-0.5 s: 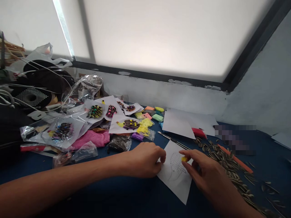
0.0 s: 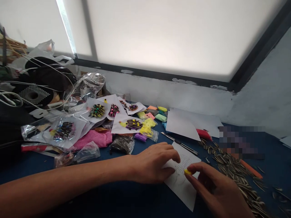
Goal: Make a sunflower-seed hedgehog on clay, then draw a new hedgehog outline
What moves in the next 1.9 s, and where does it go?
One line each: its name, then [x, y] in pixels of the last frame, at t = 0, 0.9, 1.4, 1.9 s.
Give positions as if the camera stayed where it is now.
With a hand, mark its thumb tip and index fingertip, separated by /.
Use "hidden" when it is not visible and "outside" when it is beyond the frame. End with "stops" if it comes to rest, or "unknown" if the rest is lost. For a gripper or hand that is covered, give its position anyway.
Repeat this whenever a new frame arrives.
small yellow clay piece: [188, 172] [194, 184] [192, 173] [193, 178]
left hand: [172, 173]/[180, 164] [199, 178]/[188, 184] [178, 166]/[183, 167] [183, 164]/[182, 163]

